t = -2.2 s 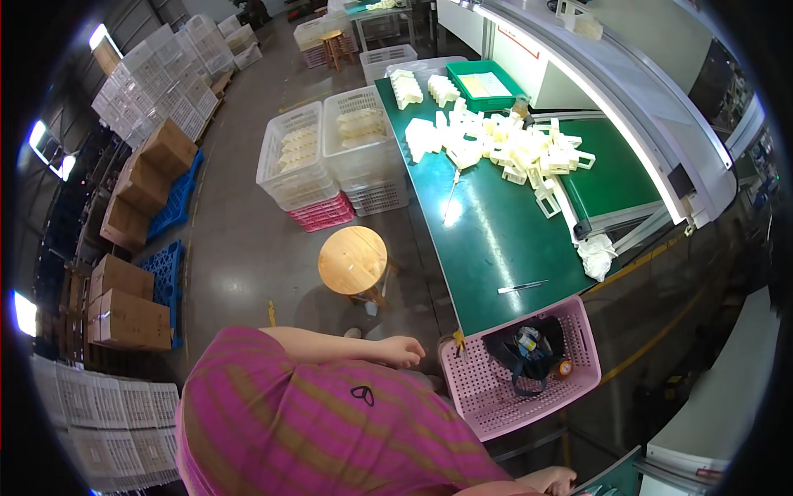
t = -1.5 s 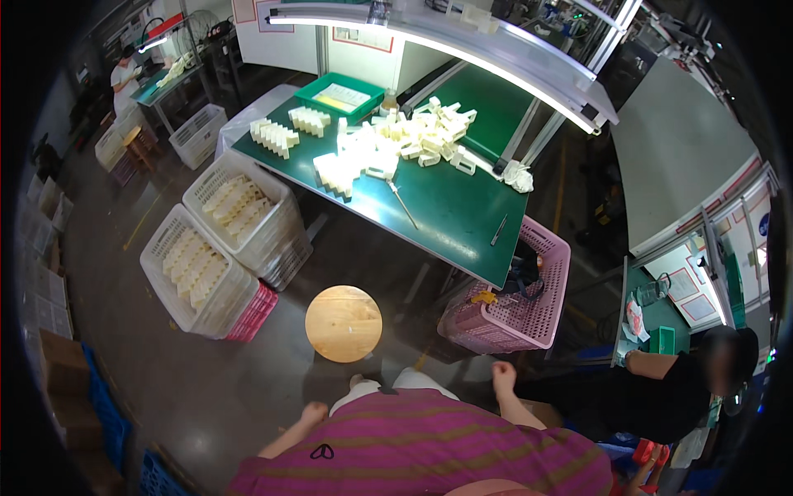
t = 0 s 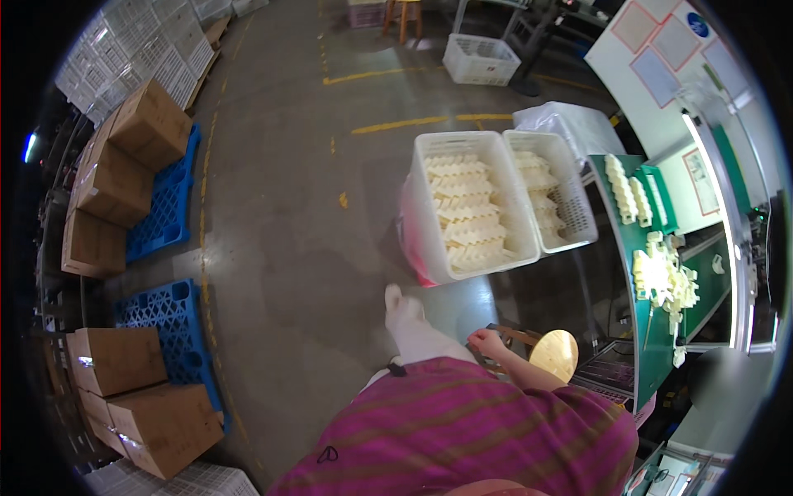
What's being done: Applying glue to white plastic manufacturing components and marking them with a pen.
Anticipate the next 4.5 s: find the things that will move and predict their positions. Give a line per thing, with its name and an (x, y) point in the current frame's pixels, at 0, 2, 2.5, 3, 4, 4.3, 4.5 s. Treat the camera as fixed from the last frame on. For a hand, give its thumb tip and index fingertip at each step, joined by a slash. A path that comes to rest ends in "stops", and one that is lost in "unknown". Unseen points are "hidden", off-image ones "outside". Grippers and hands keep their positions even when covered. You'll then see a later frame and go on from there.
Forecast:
left hand: (324, 394)/(329, 400) outside unknown

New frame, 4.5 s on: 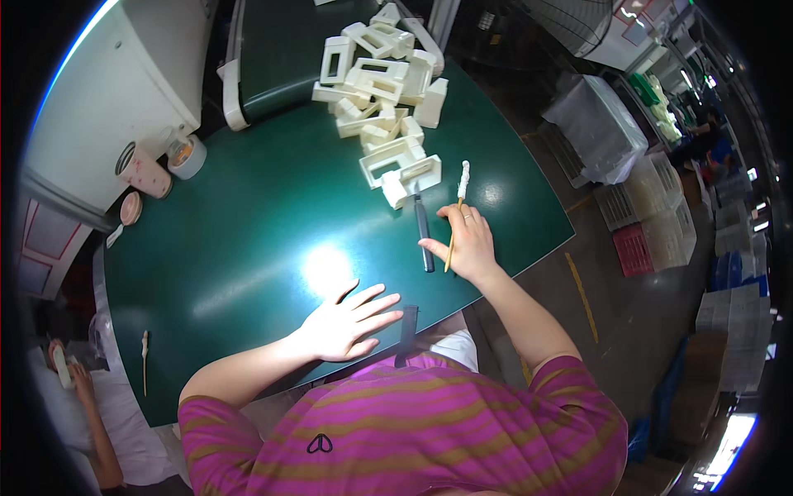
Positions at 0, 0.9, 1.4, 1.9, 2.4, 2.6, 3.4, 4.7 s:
wooden stick with white swab tip: (457, 216) (453, 180) (513, 198) (522, 204) (523, 266) (492, 301) (497, 242) (410, 250)
black pen-shaped tool: (424, 232) (469, 206) (493, 192) (501, 195) (504, 243) (478, 291) (476, 228) (462, 225)
white plastic slotted component: (411, 181) (402, 211) (342, 278) (365, 308) (413, 315) (412, 305) (393, 282) (339, 277)
left hand: (373, 342)/(399, 313) (361, 329)/(360, 295) (323, 268)/(353, 254) (345, 296)/(383, 285) (410, 313)/(426, 293) (403, 288)/(420, 275) (374, 266)/(404, 256) (340, 278)/(355, 251)
right hand: (428, 237)/(444, 216) (427, 193)/(429, 187) (486, 195)/(497, 184) (505, 209)/(506, 191) (502, 256)/(499, 241) (472, 295)/(470, 273) (479, 235)/(477, 218) (422, 230)/(400, 244)

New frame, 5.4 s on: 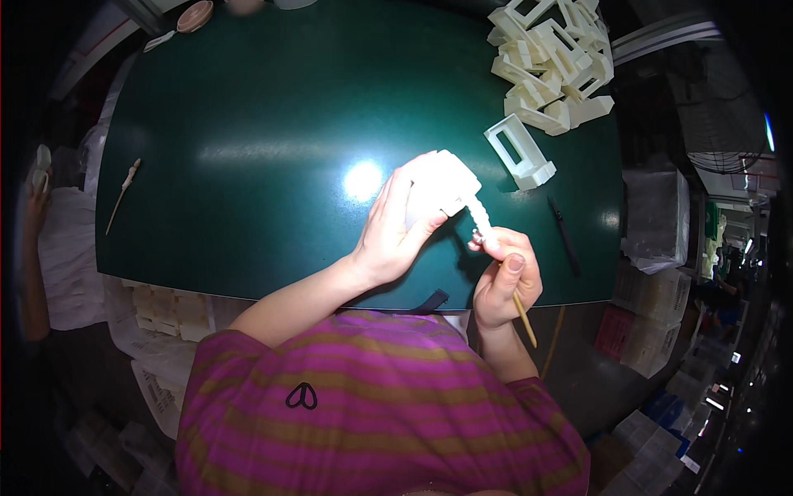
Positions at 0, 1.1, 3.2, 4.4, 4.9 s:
wooden stick with white swab tip: (498, 263) (515, 197) (488, 232) (521, 290) (544, 272)
black pen-shaped tool: (564, 236) (564, 236) (564, 236) (500, 266) (532, 247)
white plastic slotted component: (436, 188) (404, 201) (194, 88) stops
white plastic slotted component: (519, 153) (519, 153) (410, 248) (442, 258) (441, 256)
left hand: (439, 217)/(428, 166) (376, 170)/(420, 173) (395, 187)/(424, 222) (442, 234)/(459, 232) (441, 234)/(459, 227)
right hand: (514, 255)/(486, 245) (528, 176)/(497, 182) (438, 269)/(431, 240) (490, 276)/(501, 259) (525, 251)/(534, 241)

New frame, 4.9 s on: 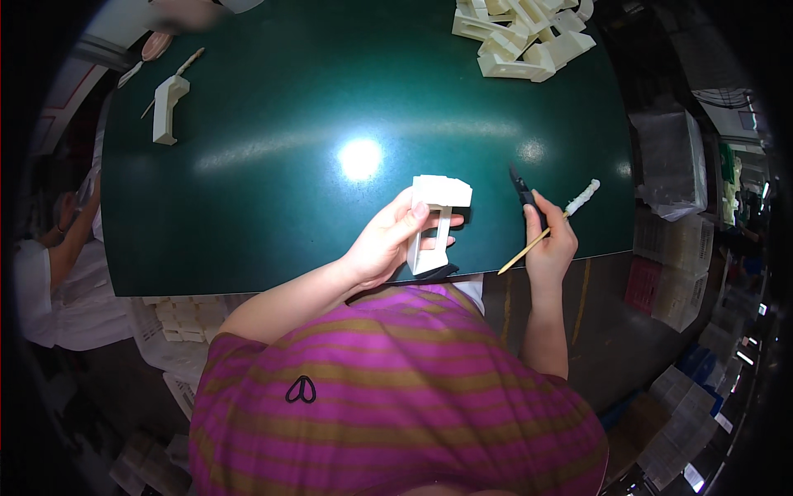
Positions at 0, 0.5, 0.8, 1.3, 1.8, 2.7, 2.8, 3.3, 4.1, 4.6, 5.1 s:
wooden stick with white swab tip: (551, 226) (442, 202) (457, 206) (481, 192) (489, 156) (446, 216) (455, 198) (464, 201) (448, 196) (412, 230) (359, 230)
white plastic slotted component: (435, 222) (404, 178) (398, 168) (395, 174) (388, 150) (369, 135) (357, 136) (373, 137) (354, 130) (282, 173) (261, 183)
left hand: (424, 198)/(449, 188) (381, 152)/(410, 145) (376, 142)/(402, 127) (382, 156)/(409, 135) (392, 168)/(383, 121) (375, 153)/(332, 107) (377, 153)/(331, 106) (383, 158)/(338, 112) (372, 154)/(321, 116) (274, 132)/(278, 135) (244, 156)/(258, 150)
right hand: (527, 205)/(535, 193) (438, 192)/(435, 182) (454, 188)/(446, 183) (488, 169)/(459, 177) (494, 129)/(469, 147) (467, 180)/(431, 185) (459, 178)/(431, 181) (460, 179)/(436, 181) (436, 161)/(416, 181) (433, 217)/(404, 229) (361, 216)/(348, 244)

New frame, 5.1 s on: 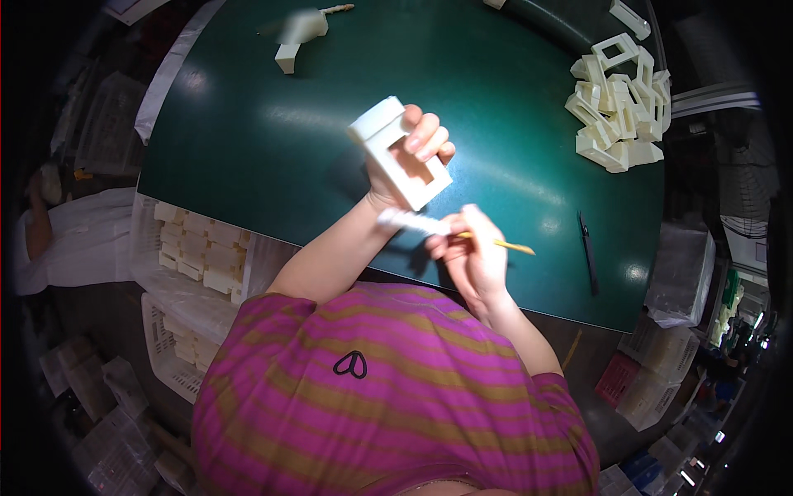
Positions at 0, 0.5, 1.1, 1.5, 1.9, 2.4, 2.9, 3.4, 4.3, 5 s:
wooden stick with white swab tip: (456, 232) (560, 213) (609, 151) (558, 224) (602, 264) (570, 294) (571, 327) (593, 308) (566, 268) (574, 253)
black pen-shaped tool: (589, 253) (589, 253) (589, 253) (589, 253) (589, 241) (558, 267) (565, 294) (590, 281) (587, 288) (587, 288)
white plastic slotted component: (399, 151) (190, 149) (186, 165) stops
white plastic slotted component: hidden hidden (596, 145) (505, 188) (492, 201) (509, 254) (523, 282) (530, 281) (512, 221) (509, 214)
left hand: (397, 120)/(417, 123) (188, 157)/(171, 137) (412, 177)/(429, 145) (490, 152)/(525, 187) (486, 164)/(516, 183) (513, 228)/(523, 229) (535, 269)/(536, 261) (543, 264)/(541, 258) (518, 223)/(527, 197) (507, 223)/(524, 194)
right hand: (462, 221)/(441, 240) (579, 202)/(561, 209) (599, 153)/(601, 144) (521, 225)/(526, 214) (578, 249)/(592, 244) (545, 279)/(557, 265) (548, 308)/(565, 296) (581, 291)/(593, 284) (583, 260)/(553, 276) (600, 236)/(579, 275)

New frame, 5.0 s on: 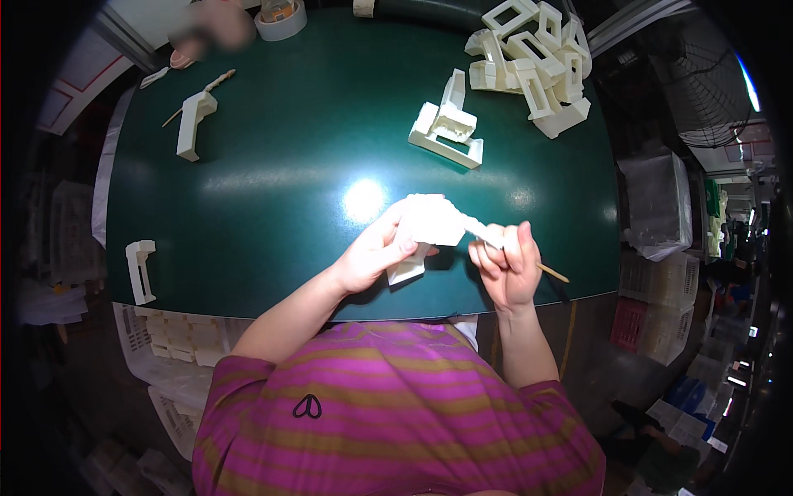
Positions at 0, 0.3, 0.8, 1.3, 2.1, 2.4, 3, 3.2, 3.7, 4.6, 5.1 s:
wooden stick with white swab tip: (508, 248) (514, 270) (513, 256) (489, 288) (431, 293) (426, 279) (409, 256) (411, 247) (397, 243) (452, 238) (564, 276)
white plastic slotted component: (424, 233) (443, 248) (441, 245) (428, 226) (341, 210) (321, 216) (276, 235) (250, 228) (160, 278) (152, 272) (152, 272)
white plastic slotted component: (442, 140) (442, 140) (442, 140) (442, 140) (442, 140) (442, 140) (442, 140) (442, 140) (442, 140) (384, 192) (433, 232)
left hand: (420, 246)/(437, 205) (436, 276)/(450, 224) (438, 275)/(443, 218) (427, 258)/(418, 202) (352, 192)/(374, 178) (312, 198)/(346, 173) (269, 224)/(291, 207) (259, 255)/(270, 215) (182, 304)/(169, 283) (401, 217)/(400, 182) (415, 207)/(453, 216)
right hand: (533, 220)/(521, 268) (528, 245)/(507, 288) (522, 233)/(499, 269) (508, 266)/(484, 290) (425, 294)/(424, 305) (438, 249)/(433, 298) (423, 229)/(437, 268) (421, 220)/(435, 259) (405, 215)/(416, 250) (425, 237)/(429, 222) (539, 268)/(551, 258)

